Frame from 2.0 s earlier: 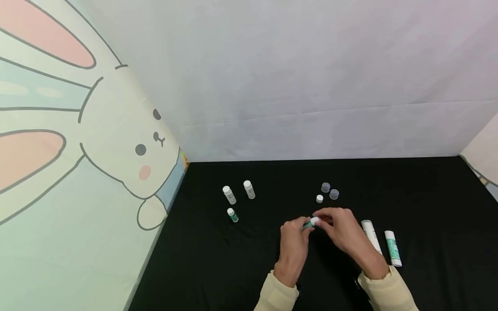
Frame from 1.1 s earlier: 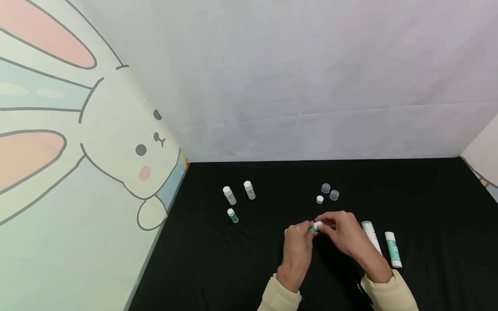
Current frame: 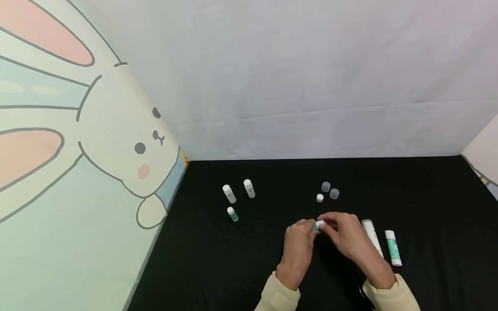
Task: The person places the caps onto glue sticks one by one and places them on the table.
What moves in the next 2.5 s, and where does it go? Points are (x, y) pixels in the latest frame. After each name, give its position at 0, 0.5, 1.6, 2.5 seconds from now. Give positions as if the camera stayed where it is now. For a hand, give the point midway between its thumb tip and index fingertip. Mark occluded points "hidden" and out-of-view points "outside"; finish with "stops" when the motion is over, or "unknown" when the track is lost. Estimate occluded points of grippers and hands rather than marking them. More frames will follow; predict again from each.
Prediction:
green glue stick with white cap: (315, 227) (326, 230) (352, 240) (382, 262)
left hand: (323, 234) (335, 236) (360, 243) (391, 268)
right hand: (322, 226) (332, 226) (362, 230) (385, 248)

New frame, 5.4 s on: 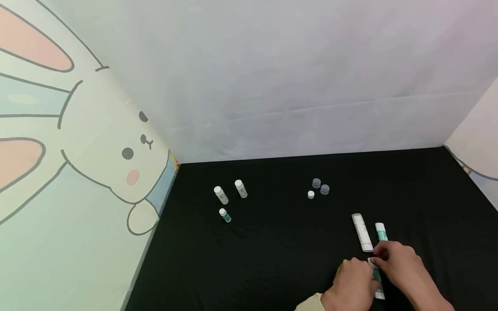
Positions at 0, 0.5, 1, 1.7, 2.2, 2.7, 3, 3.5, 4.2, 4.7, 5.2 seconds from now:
green glue stick with white cap: (377, 278) (373, 289) (373, 289) (373, 289) (373, 289) (373, 289) (373, 289) (373, 289) hidden hidden hidden
left hand: (379, 291) (360, 260) (341, 238) (330, 230) (318, 224) (305, 219) (300, 217) (291, 217) (277, 216) (269, 217) (257, 218)
right hand: (378, 265) (373, 249) (363, 235) (345, 228) (338, 223) (333, 219) (330, 215) (326, 210) (318, 203) (315, 200) (312, 198)

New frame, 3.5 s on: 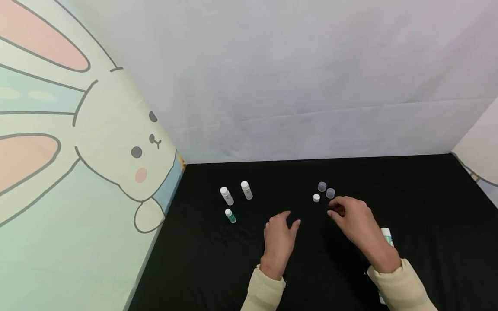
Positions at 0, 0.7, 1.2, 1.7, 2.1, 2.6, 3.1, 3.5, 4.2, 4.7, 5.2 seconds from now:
green glue stick: (230, 216) (230, 216) (230, 216) (230, 216) (230, 216) (230, 216) (230, 216) (230, 217) (229, 216) (232, 215) (241, 214)
left hand: (296, 219) (283, 218) (274, 218) (263, 219) (255, 221) (245, 225) (231, 226) (230, 220) (231, 219) (235, 220) (246, 221)
right hand: (331, 213) (324, 206) (321, 203) (317, 201) stops

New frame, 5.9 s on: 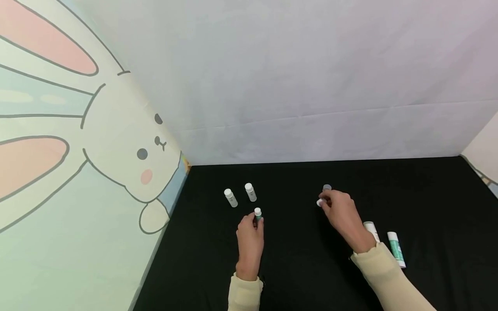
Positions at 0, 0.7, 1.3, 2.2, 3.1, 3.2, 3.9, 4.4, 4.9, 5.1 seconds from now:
green glue stick: (258, 215) (273, 218) (283, 220) (293, 222) (297, 224) (298, 224) (303, 228) (304, 229) stops
small white cap: (320, 202) (318, 203) (314, 205) (309, 211) (306, 215) (306, 215) (309, 220) (309, 223) stops
left hand: (263, 221) (278, 223) (287, 223) (298, 225) (303, 227) (304, 227) (308, 230) (310, 232) stops
right hand: (322, 202) (320, 203) (317, 206) (312, 212) (309, 216) (309, 217) (311, 220) (312, 223) stops

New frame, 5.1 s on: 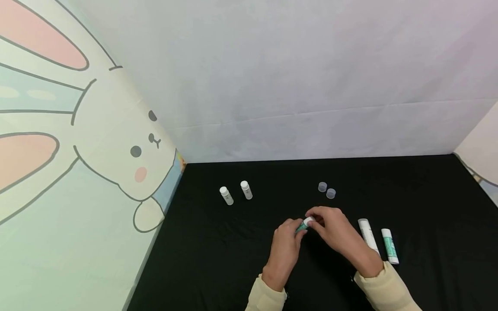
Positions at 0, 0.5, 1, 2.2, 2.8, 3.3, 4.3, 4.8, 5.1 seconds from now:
green glue stick: (303, 226) (307, 228) (310, 228) (319, 232) (315, 230) (314, 227) (323, 227) (334, 228) (340, 231)
small white cap: (308, 221) (311, 222) (313, 222) (322, 226) (323, 225) (322, 225) (329, 224) (340, 221) (347, 221)
left hand: (309, 231) (313, 236) (315, 235) (325, 238) (325, 235) (320, 233) (332, 233) (341, 231) (345, 234)
right hand: (309, 222) (311, 225) (312, 226) (320, 232) (320, 231) (320, 229) (325, 228) (338, 222) (345, 221)

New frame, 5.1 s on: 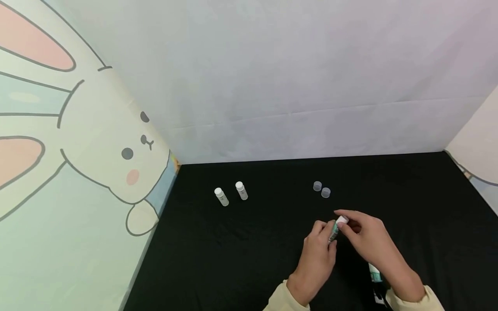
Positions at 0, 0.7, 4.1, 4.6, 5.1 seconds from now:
green glue stick: (335, 231) (355, 239) (400, 279) stops
small white cap: (342, 220) (361, 224) hidden (401, 267) (401, 267)
left hand: (341, 234) (358, 244) (404, 285) (366, 246) (328, 223)
right hand: (340, 221) (362, 226) unknown

